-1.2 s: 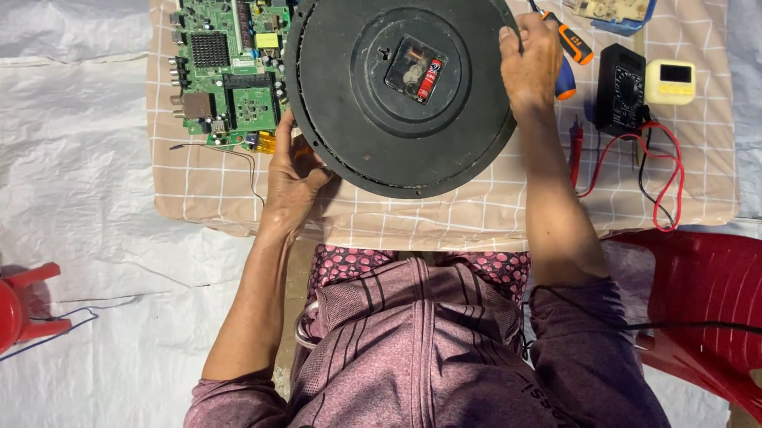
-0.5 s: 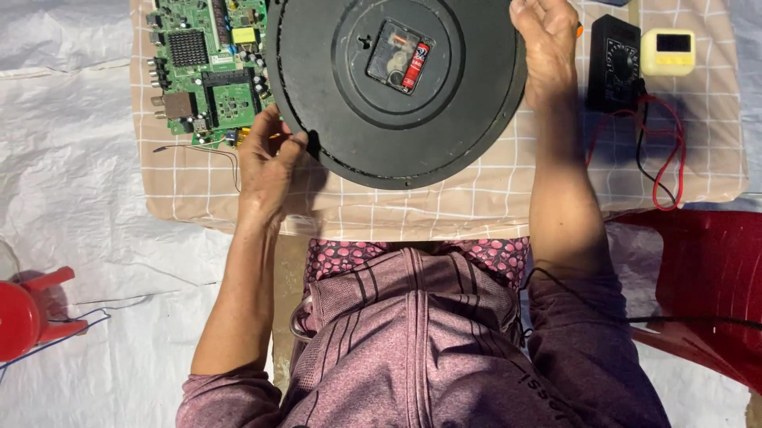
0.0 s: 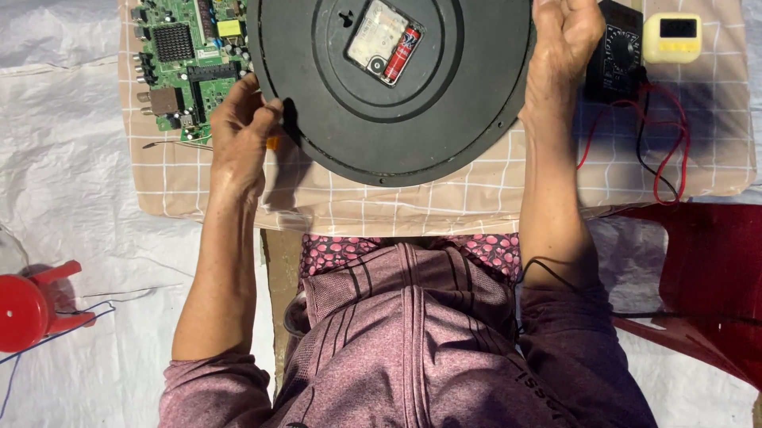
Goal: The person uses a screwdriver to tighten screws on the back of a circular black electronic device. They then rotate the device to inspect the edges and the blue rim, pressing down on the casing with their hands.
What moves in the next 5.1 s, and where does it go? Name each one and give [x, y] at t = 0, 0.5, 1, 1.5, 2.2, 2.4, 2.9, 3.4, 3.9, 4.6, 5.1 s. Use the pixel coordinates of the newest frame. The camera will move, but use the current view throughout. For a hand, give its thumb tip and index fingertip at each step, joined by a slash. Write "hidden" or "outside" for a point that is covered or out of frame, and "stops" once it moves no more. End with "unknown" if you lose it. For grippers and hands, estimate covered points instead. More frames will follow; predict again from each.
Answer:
round black wall clock: [391, 48] [395, 38] [392, 33] [397, 41] [390, 57] [389, 61] [389, 59] [392, 59] [393, 61] [401, 65] [408, 73]
left hand: [277, 104]/[255, 75] [263, 81]/[248, 52] [253, 72]/[245, 40] [266, 60]/[264, 40] [278, 52]/[284, 31] [280, 50]/[282, 30] [281, 47]/[275, 39] [276, 37]/[255, 16] [262, 30]/[250, 18] [403, 169]/[380, 131] [421, 191]/[402, 157]
right hand: outside/[550, 23] outside outside [577, 19]/outside [508, 124]/[527, 64] [499, 125]/[521, 67] [500, 120]/[524, 69] [507, 119]/[525, 64] [505, 124]/[523, 69] [503, 117]/[527, 69] [507, 118]/[527, 78]

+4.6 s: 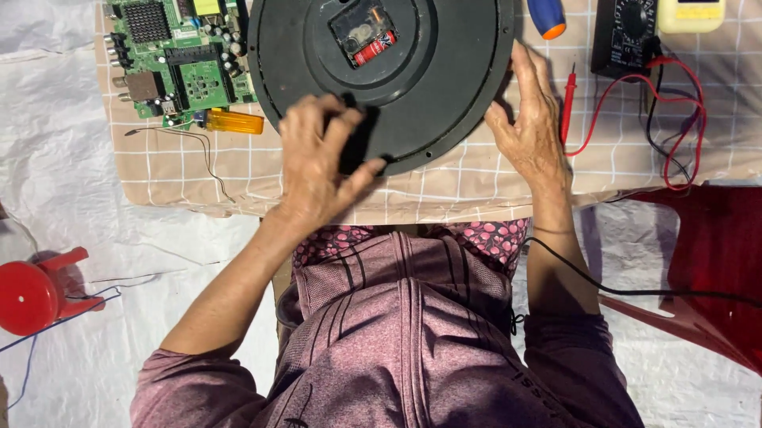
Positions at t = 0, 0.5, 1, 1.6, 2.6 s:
left hand: [379, 156]/[355, 114] [402, 178]/[382, 142] [403, 176]/[382, 142] [398, 176]/[380, 144] [404, 171]/[375, 139]
right hand: [491, 96]/[517, 42] [495, 98]/[517, 52] [497, 96]/[517, 51] [482, 116]/[506, 78] [461, 130]/[510, 64]

